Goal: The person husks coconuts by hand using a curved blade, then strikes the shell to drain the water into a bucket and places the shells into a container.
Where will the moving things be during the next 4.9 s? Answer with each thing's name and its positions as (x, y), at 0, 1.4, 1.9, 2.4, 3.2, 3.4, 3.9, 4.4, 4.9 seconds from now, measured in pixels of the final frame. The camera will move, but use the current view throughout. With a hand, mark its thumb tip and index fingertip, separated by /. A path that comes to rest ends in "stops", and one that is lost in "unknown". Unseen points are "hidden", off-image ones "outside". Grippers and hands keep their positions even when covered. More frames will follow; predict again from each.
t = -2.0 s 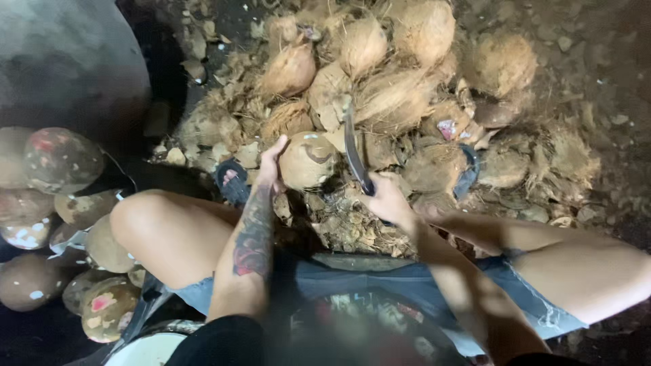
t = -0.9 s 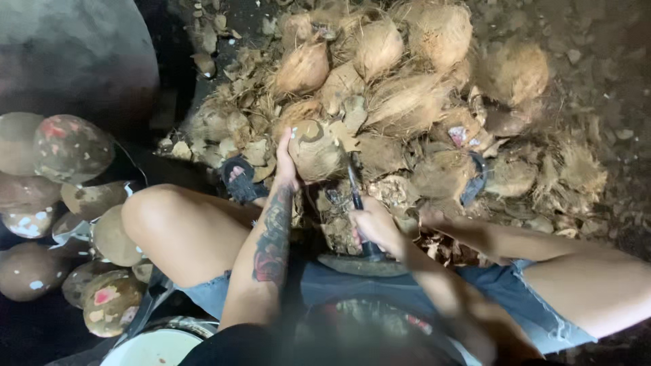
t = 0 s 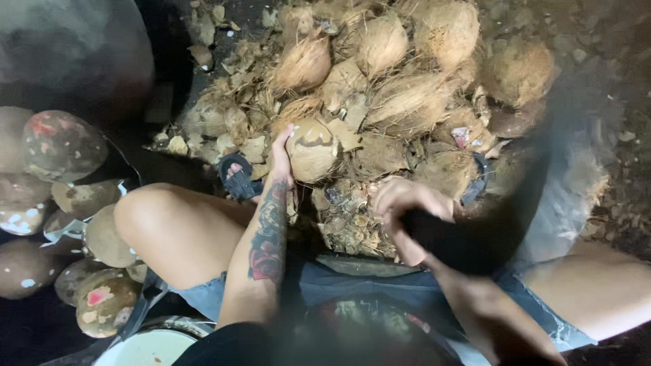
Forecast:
curved machete with black handle: (514, 208) (376, 146) (351, 199) (352, 190) (338, 170) (338, 179) (573, 221) (349, 188) (369, 154)
left hand: (309, 117)/(305, 128) (294, 129)/(283, 140) (302, 127)/(293, 134) (296, 131)/(283, 138) (298, 130)/(288, 132) (306, 131)/(290, 132) (315, 123)/(295, 124) (324, 141)/(305, 130) (306, 123)/(304, 130)
right hand: (380, 222)/(378, 221) (361, 196)/(363, 198) (356, 224)/(357, 226) (354, 221)/(353, 221) (348, 217)/(347, 211) (337, 222)/(337, 217) (384, 239)/(395, 231) (337, 211)/(339, 213) (357, 212)/(362, 219)

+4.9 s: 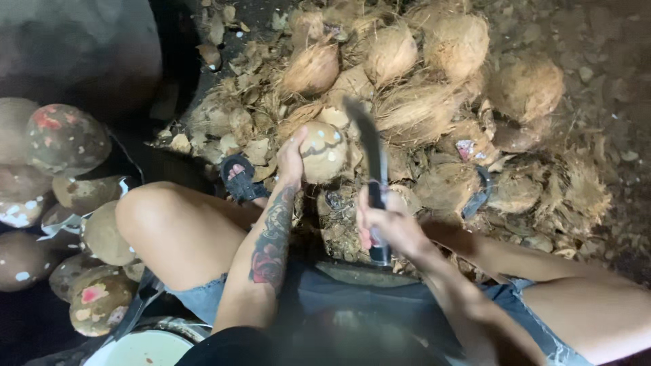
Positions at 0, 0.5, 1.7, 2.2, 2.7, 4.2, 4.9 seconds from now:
partly shelled coconut: (320, 153) (321, 154) (310, 162) (308, 160) (308, 161) (301, 168) (319, 144)
curved machete with black handle: (374, 163) (371, 180) (358, 192) (352, 190) (353, 185) (361, 173) (376, 166)
left hand: (313, 127)/(310, 134) (308, 127)/(305, 134) (303, 133)/(300, 134) (291, 136)/(300, 137) (297, 143)/(298, 138) (281, 138)/(292, 141) (292, 119)/(309, 119)
right hand: (360, 220)/(364, 228) (373, 219)/(376, 220) (364, 220)/(364, 215) (358, 228)/(360, 234) (365, 221)/(364, 222) (360, 223)/(360, 223) (355, 187)/(349, 184)

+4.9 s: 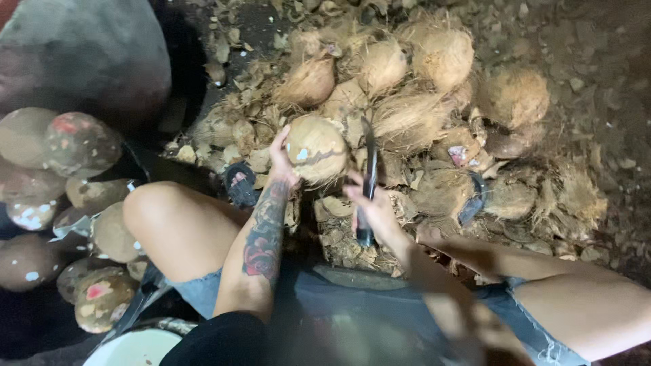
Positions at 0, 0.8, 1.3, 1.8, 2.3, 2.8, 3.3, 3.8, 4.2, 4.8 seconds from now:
partly shelled coconut: (316, 149) (129, 56) outside outside outside outside outside outside outside outside
curved machete with black handle: (370, 168) (223, 52) (1, 290) (138, 365) outside outside outside outside outside outside
left hand: (290, 126)/(308, 126) (40, 57)/(90, 36) outside outside outside outside outside outside outside outside
right hand: (350, 188)/(345, 186) (187, 44)/(194, 75) (102, 322)/(88, 326) (197, 329)/(194, 330) (196, 357)/(200, 357) (192, 364)/(201, 359) (192, 356)/(196, 352) (192, 353)/(193, 353) (194, 355)/(196, 354) (197, 355)/(196, 360)

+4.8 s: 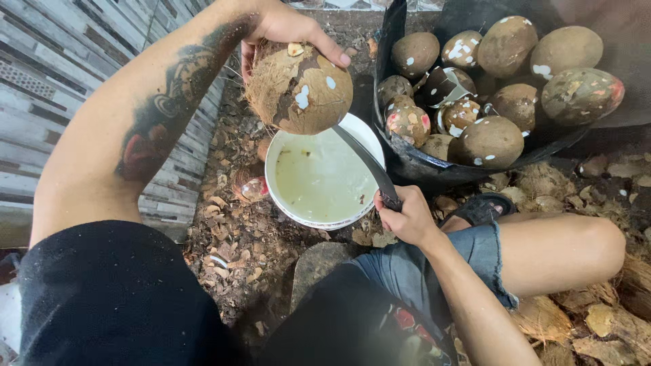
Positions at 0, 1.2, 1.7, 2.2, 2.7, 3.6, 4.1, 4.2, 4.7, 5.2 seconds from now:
partly shelled coconut: (300, 86) outside (602, 356) (564, 338) (563, 321) (600, 316) (605, 315) (612, 311) (584, 325) (547, 313)
curved machete with black handle: (368, 160) outside outside outside outside outside outside outside outside outside
left hand: (347, 65)/(313, 84) outside (627, 311)/(623, 333) (603, 318)/(566, 324) (590, 304)/(561, 307) (618, 279)/(606, 303) (628, 276)/(618, 297) (631, 278)/(617, 297) (616, 289)/(604, 306) (607, 285)/(587, 306)
right hand: (385, 214)/(384, 215) (602, 359)/outside outside outside outside/(492, 365) outside outside outside (484, 363)/(473, 365) outside

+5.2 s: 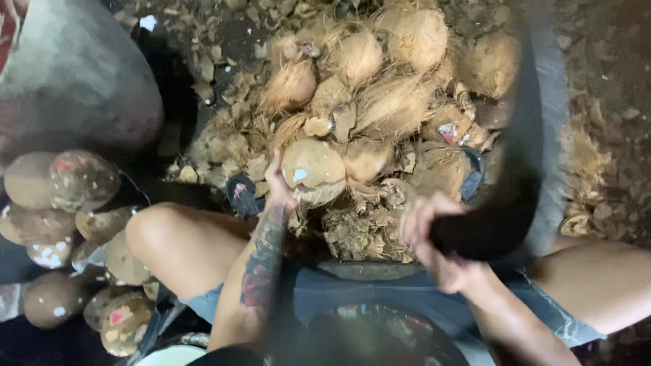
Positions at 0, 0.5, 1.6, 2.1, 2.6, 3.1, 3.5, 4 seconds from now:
partly shelled coconut: (312, 172) (318, 162) (329, 152) (324, 149) (323, 156) (320, 155) (320, 153) (326, 159)
curved machete with black handle: (529, 163) (377, 181) (403, 177) (514, 328) (415, 153) (378, 193) (466, 232) (569, 232)
left hand: (276, 137)/(304, 137) (272, 143)/(308, 134) (297, 140)/(316, 134) (290, 137)/(309, 132) (286, 141)/(317, 135) (276, 141)/(306, 132) (284, 144)/(308, 140) (296, 151)/(311, 143)
right hand: (405, 231)/(414, 233) (372, 226)/(376, 232) (386, 230)/(384, 232) (388, 232)/(393, 241) (390, 218)/(395, 225) (378, 223)/(379, 233) (384, 234)/(391, 234) (399, 243)/(404, 238)

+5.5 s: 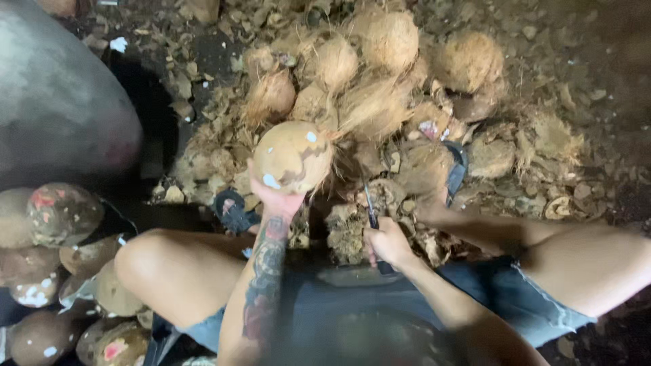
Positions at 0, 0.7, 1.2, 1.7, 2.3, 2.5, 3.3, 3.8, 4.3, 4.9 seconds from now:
partly shelled coconut: (293, 158) (303, 165) (311, 180) (315, 175) (311, 180) (304, 176) (303, 174) (292, 160) (311, 191) (306, 169)
curved machete with black handle: (369, 205) (345, 190) (370, 169) (372, 208) (346, 203) (385, 192) (355, 193) (412, 180) (359, 210) (457, 183)
left hand: (253, 156)/(281, 144) (262, 155)/(293, 146) (276, 166)/(301, 160) (278, 165)/(303, 158) (279, 165)/(303, 159) (259, 153)/(291, 142) (268, 161)/(293, 150) (266, 168)/(293, 157) (275, 163)/(304, 152) (269, 164)/(304, 152)
right hand: (368, 235)/(369, 248) (372, 237)/(374, 239) (350, 237)/(355, 243) (371, 244)/(377, 254) (370, 247)/(370, 235) (384, 236)/(385, 240) (349, 255)/(353, 250) (380, 262)/(382, 258) (376, 247)/(376, 248) (408, 271)/(417, 281)

